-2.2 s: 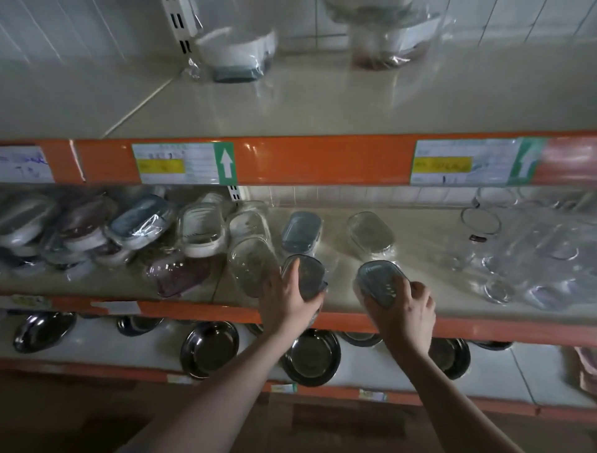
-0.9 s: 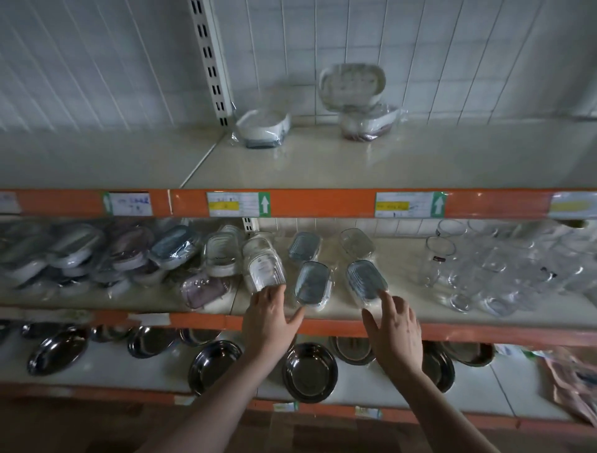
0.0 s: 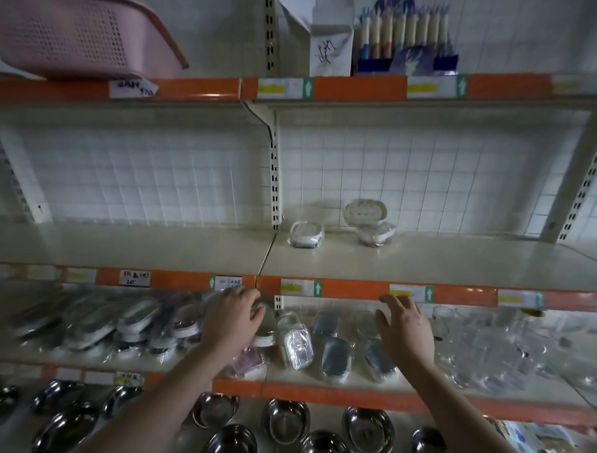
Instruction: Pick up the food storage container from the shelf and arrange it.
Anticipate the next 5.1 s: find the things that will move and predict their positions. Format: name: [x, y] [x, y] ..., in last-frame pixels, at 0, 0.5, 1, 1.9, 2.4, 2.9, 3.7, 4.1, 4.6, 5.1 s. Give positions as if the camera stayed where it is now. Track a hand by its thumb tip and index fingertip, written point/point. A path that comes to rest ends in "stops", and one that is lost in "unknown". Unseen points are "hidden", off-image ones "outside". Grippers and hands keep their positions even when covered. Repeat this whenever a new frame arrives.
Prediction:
blue-lidded food container: [306, 234] [306, 234] [310, 229] [306, 236] [308, 235] [299, 240] [298, 237] [289, 241] [296, 293] [305, 340]
pale green-lidded food container: [365, 213] [365, 213] [365, 213] [356, 220] [371, 216] [377, 225] [368, 226] [366, 243] [388, 298] [392, 345]
left hand: [263, 298]/[260, 291] [308, 240]/[300, 235] [326, 233]/[311, 222] [312, 245]/[309, 230] [313, 220]/[305, 220] [299, 227]/[296, 233] [310, 233]/[297, 224] [299, 242]/[284, 223] [313, 299]/[290, 273] [321, 345]/[299, 318]
right hand: [380, 314]/[383, 302] [383, 246]/[385, 236] [365, 226]/[372, 206] [359, 231]/[366, 216] [379, 202]/[386, 198] [371, 214]/[384, 217] [358, 225]/[370, 216] [352, 244]/[364, 233] [376, 304]/[391, 287] [380, 351]/[397, 333]

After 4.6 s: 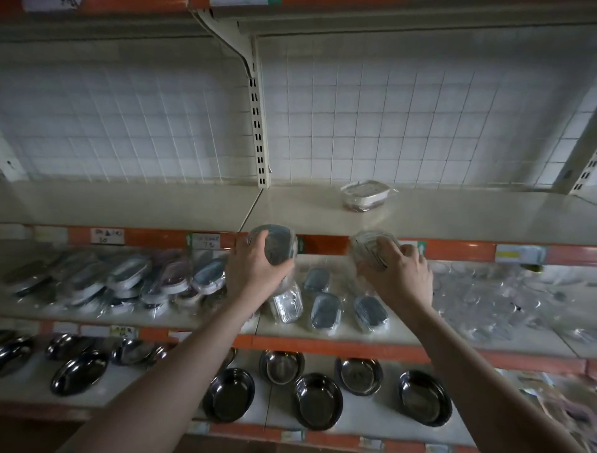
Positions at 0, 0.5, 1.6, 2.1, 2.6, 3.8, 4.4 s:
blue-lidded food container: [274, 250] [287, 298] [324, 301] stops
pale green-lidded food container: [374, 255] [378, 302] [370, 301] [371, 295] stops
left hand: [290, 257]/[267, 230] [303, 303]/[281, 277] [336, 302]/[320, 283] [342, 303]/[322, 284] [320, 330]/[300, 307] [372, 204]/[350, 184] [382, 198]/[366, 176]
right hand: [359, 262]/[378, 243] [364, 309]/[384, 291] [362, 303]/[373, 294] [373, 301]/[384, 290] [394, 331]/[403, 313] [451, 213]/[456, 197] [434, 202]/[437, 188]

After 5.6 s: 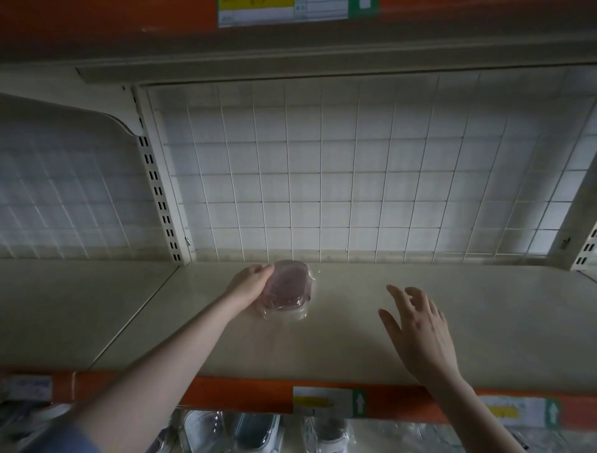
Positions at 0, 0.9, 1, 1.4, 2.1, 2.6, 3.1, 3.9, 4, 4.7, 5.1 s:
pink-lidded food container: [286, 289] [279, 293] [267, 307] [183, 401] outside [198, 444] [257, 406] [227, 423] [227, 423] hidden hidden
left hand: [278, 264]/[277, 279] [295, 296]/[272, 267] [282, 313]/[256, 278] [194, 432]/[173, 362] outside outside/[196, 410] [271, 414]/[254, 378] outside outside outside outside
right hand: [382, 315]/[392, 292] [391, 334]/[395, 338] [386, 341]/[390, 345] [322, 405]/[326, 412] outside outside outside/[307, 446] outside outside outside outside

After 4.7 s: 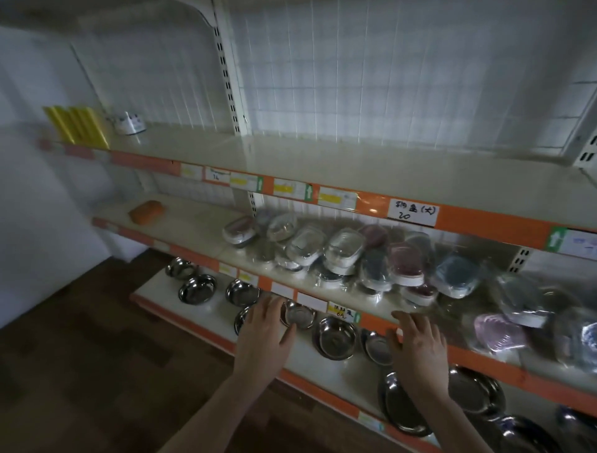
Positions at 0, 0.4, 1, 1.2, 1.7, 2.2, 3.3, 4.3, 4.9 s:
clear-lidded wrapped food container: [305, 245] [305, 245] [305, 245] [305, 245] [307, 240] [299, 247] [298, 247] [250, 250] [144, 204]
clear-lidded wrapped food container: [343, 249] [343, 249] [343, 249] [343, 249] [343, 249] [343, 249] [340, 249] [316, 269] [243, 215]
left hand: [294, 327]/[282, 301] [285, 283]/[275, 266] [302, 255]/[296, 236] [312, 247]/[306, 229] [316, 253]/[304, 239] [304, 263]/[305, 234] [302, 260]/[302, 235] [245, 274]/[251, 234] [143, 227]/[161, 179]
right hand: [389, 340]/[396, 322] [354, 301]/[362, 288] [340, 295]/[352, 287] [338, 289]/[349, 283] [339, 302]/[351, 294] [341, 284]/[352, 276] [327, 246]/[357, 246] [300, 274]/[322, 258] [218, 217]/[252, 192]

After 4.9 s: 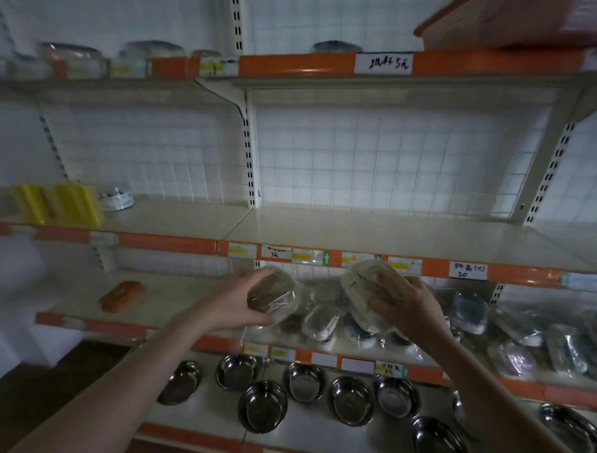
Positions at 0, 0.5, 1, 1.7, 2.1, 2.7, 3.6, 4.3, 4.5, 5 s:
clear-lidded wrapped food container: [273, 294] [290, 227] [280, 214] [277, 209] [277, 207] stops
clear-lidded wrapped food container: [373, 292] [370, 231] [350, 220] [330, 218] [330, 223] [301, 213] [267, 214] stops
left hand: [275, 320]/[280, 266] [295, 241]/[295, 208] [281, 224]/[285, 200] [273, 216]/[285, 199] [270, 211]/[286, 198] [246, 204]/[248, 191] [229, 215]/[227, 209] [232, 212]/[228, 206] [231, 214]/[227, 208] [254, 263]/[249, 252]
right hand: [367, 298]/[372, 270] [369, 239]/[374, 220] [346, 224]/[351, 210] [319, 221]/[334, 213] [324, 228]/[333, 214] [296, 219]/[300, 202] [271, 218]/[263, 207] [275, 213]/[287, 206] [289, 220]/[297, 211] [333, 263]/[339, 258]

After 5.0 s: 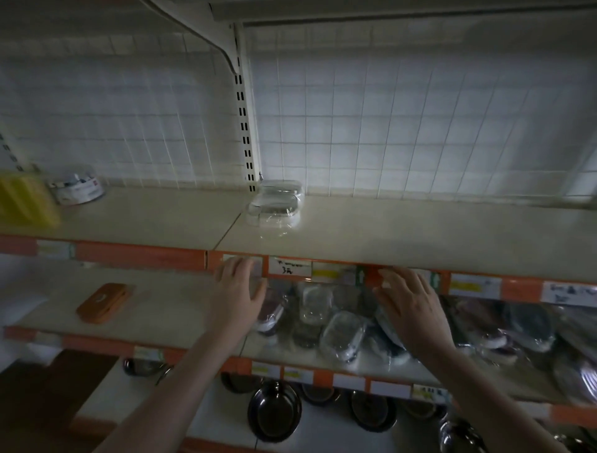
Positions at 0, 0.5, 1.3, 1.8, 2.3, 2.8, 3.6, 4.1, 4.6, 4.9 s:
clear-lidded wrapped food container: [316, 305] [316, 305] [318, 297] [308, 317] [303, 321] [299, 326] [302, 330] [314, 346] [320, 336] [321, 324]
clear-lidded wrapped food container: [343, 336] [343, 336] [343, 336] [343, 336] [343, 336] [342, 333] [350, 340] [375, 358] [399, 340] [409, 331]
left hand: [259, 284]/[251, 269] [296, 337]/[290, 321] [323, 317]/[322, 298] [307, 339]/[308, 324] [320, 324]/[300, 308] [310, 332]/[297, 306] [312, 349]/[304, 311] [325, 371]/[317, 322] [333, 376]/[326, 309] [329, 363]/[329, 292]
right hand: [376, 290]/[380, 277] [397, 353]/[401, 338] [374, 377]/[382, 368] [362, 361]/[372, 351] [348, 338]/[364, 326] [357, 335]/[347, 318] [340, 354]/[350, 328] [364, 376]/[375, 342] [387, 370]/[394, 323] [400, 347]/[403, 306]

